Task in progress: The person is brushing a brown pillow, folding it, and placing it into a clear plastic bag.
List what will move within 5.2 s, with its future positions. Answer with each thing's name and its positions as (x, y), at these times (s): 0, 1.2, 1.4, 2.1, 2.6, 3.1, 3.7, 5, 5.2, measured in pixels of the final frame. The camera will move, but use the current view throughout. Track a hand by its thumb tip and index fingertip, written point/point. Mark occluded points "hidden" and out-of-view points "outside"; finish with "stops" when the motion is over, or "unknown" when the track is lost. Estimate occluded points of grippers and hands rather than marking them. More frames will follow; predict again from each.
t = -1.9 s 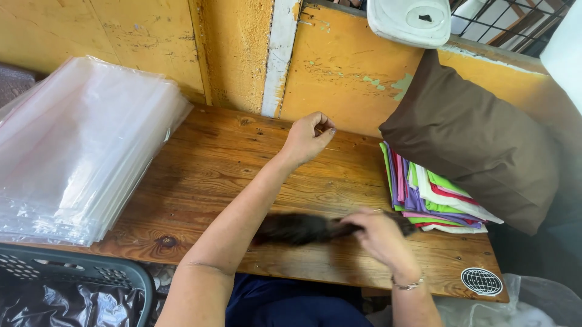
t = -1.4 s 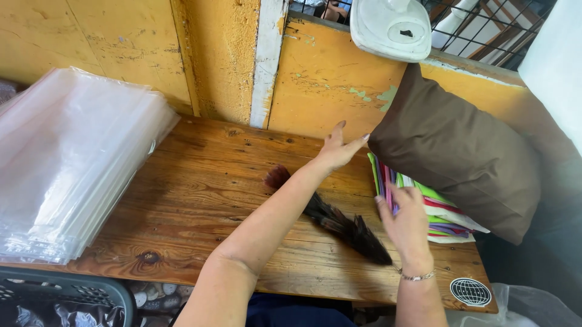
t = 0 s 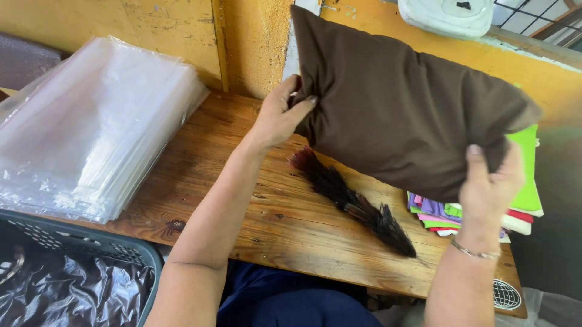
brown pillow: (405, 109) (322, 167) (322, 174) (304, 170) (314, 196) (315, 197) (316, 185) (315, 200) (318, 198)
dark feather duster: (355, 204) (459, 248) (536, 178) (349, 143) (384, 156) (394, 170) (387, 160) (383, 159) (296, 185)
left hand: (313, 99)/(315, 89) (313, 202)/(310, 170) (326, 195)/(321, 177) (319, 210)/(316, 180) (310, 227)/(301, 200) (298, 160)/(283, 132) (277, 153)/(255, 139) (301, 181)/(288, 155) (291, 184)/(276, 165)
right hand: (475, 146)/(486, 140) (470, 261)/(464, 238) (492, 270)/(490, 245) (378, 205)/(373, 180) (404, 195)/(404, 179) (415, 209)/(413, 193) (397, 202)/(409, 192) (396, 210)/(396, 188) (351, 228)/(342, 203)

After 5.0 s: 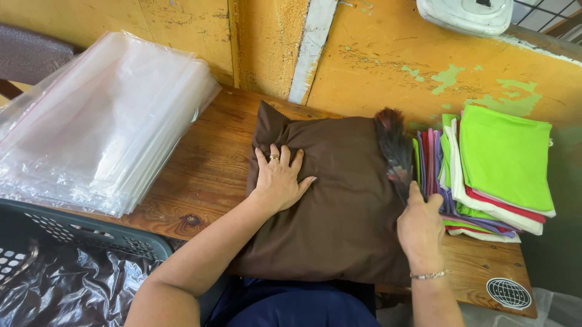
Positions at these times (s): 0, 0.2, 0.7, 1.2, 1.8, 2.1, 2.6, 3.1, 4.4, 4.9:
brown pillow: (326, 198) (328, 196) (314, 187) (319, 191) (329, 198) (326, 195) (318, 184) (328, 195) (336, 192) (330, 193)
dark feather duster: (397, 159) (308, 183) (386, 166) (377, 142) (350, 163) (379, 154) (399, 151) (407, 156) (410, 159) (387, 155)
left hand: (313, 179)/(300, 153) (302, 182)/(287, 162) (294, 179)/(267, 177) (299, 195)/(269, 197) (312, 170)/(307, 144) (311, 165)/(298, 143) (310, 161)/(281, 139) (324, 189)/(286, 157) (310, 171)/(298, 149) (307, 170)/(296, 145)
right hand: (408, 209)/(408, 188) (363, 227)/(353, 201) (372, 209)/(401, 195) (397, 196)/(403, 174) (390, 213)/(384, 194) (399, 208)/(398, 186) (410, 202)/(410, 182) (421, 198)/(424, 181) (424, 201)/(422, 184) (411, 204)/(406, 181)

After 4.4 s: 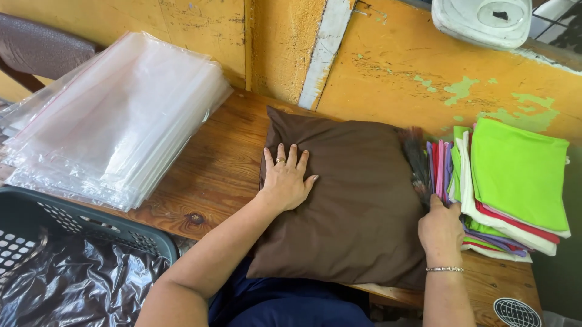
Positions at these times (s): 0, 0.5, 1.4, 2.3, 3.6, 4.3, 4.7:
brown pillow: (341, 200) (335, 201) (328, 207) (340, 189) (326, 193) (322, 203) (328, 201)
dark feather duster: (418, 171) (395, 165) (381, 173) (405, 169) (387, 179) (345, 172) (325, 161)
left hand: (316, 178)/(305, 155) (313, 176)/(303, 151) (303, 191)/(292, 190) (319, 191)/(305, 158) (306, 193)/(293, 190) (310, 190)/(298, 156) (315, 195)/(317, 169)
right hand: (431, 214)/(430, 196) (417, 216)/(414, 192) (399, 222)/(411, 207) (422, 219)/(423, 197) (399, 232)/(409, 212) (384, 218)/(376, 195) (365, 217)/(358, 192)

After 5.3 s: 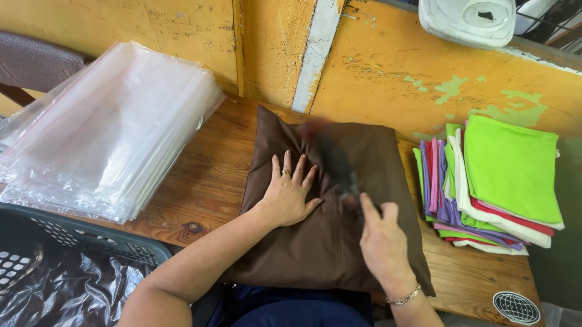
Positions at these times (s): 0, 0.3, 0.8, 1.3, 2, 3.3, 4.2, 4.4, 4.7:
brown pillow: (326, 204) (322, 204) (321, 202) (323, 203) (315, 217) (320, 213) stops
dark feather duster: (338, 168) (402, 171) (383, 188) (373, 189) (404, 190) (398, 168) (396, 162) (377, 163) (389, 174)
left hand: (321, 200)/(308, 176) (319, 199)/(312, 164) (317, 194)/(310, 163) (315, 195)/(309, 164) (319, 197)/(315, 178) (365, 198)/(364, 171) (367, 198)/(365, 171) (366, 197)/(360, 175) (367, 196)/(365, 172)
right hand: (372, 220)/(367, 197) (416, 219)/(417, 195) (408, 239)/(405, 216) (403, 240)/(398, 217) (428, 243)/(430, 224) (409, 211)/(411, 195) (410, 207)/(413, 193) (402, 210)/(403, 193) (411, 220)/(411, 200)

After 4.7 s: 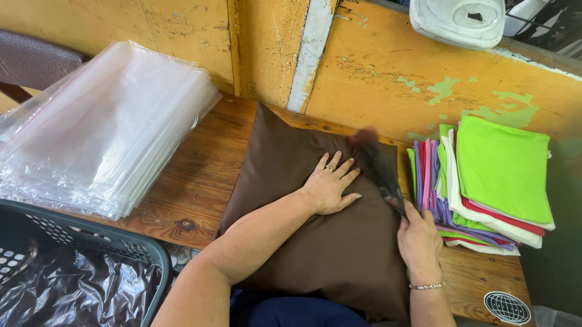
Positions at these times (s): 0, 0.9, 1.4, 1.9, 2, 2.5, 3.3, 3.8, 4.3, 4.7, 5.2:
brown pillow: (316, 213) (313, 220) (313, 216) (317, 215) (316, 215) (316, 214) (323, 191) (321, 177) (319, 179) (320, 181) (314, 188)
dark feather duster: (382, 174) (329, 185) (316, 165) (395, 169) (369, 167) (368, 175) (374, 152) (349, 199) (347, 194) (409, 182) (403, 202)
left hand: (359, 195)/(359, 172) (338, 220)/(339, 190) (331, 228)/(324, 194) (329, 225)/(325, 191) (331, 223)/(327, 189) (331, 222)/(328, 187) (291, 168)/(283, 137) (305, 188)/(296, 165) (307, 187)/(299, 161) (306, 189)/(299, 163) (296, 197)/(288, 169)
right hand: (404, 220)/(404, 200) (380, 236)/(369, 208) (359, 207)/(349, 187) (409, 208)/(406, 190) (393, 218)/(391, 195) (395, 226)/(392, 201) (386, 202)/(402, 187) (380, 251)/(374, 229) (386, 241)/(380, 218) (416, 224)/(420, 211) (379, 234)/(379, 231)

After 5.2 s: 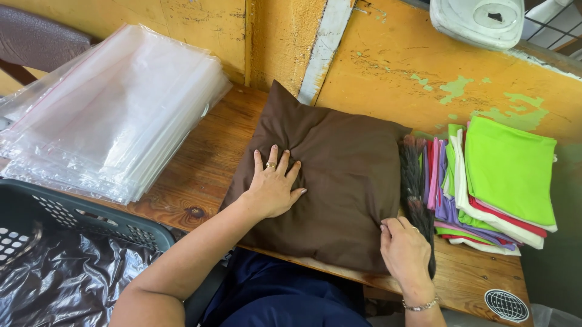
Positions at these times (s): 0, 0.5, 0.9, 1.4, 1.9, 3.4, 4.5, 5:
brown pillow: (323, 182) (325, 189) (323, 188) (321, 188) (315, 187) (328, 191) (334, 204) (330, 205)
dark feather duster: (416, 200) (416, 200) (416, 200) (416, 200) (416, 200) (407, 209) (426, 185) (426, 185)
left hand: (305, 189)/(297, 162) (332, 158)/(328, 134) (334, 164)/(328, 144) (333, 162)/(329, 141) (335, 159)/(331, 138) (335, 162)/(326, 139) (343, 172)/(336, 148) (341, 179)/(343, 156)
right hand: (386, 229)/(385, 226) (341, 169)/(353, 152) (349, 168)/(360, 156) (365, 154)/(374, 151) (338, 157)/(340, 140) (402, 212)/(407, 209) (394, 205)/(395, 191) (346, 193)/(354, 172)

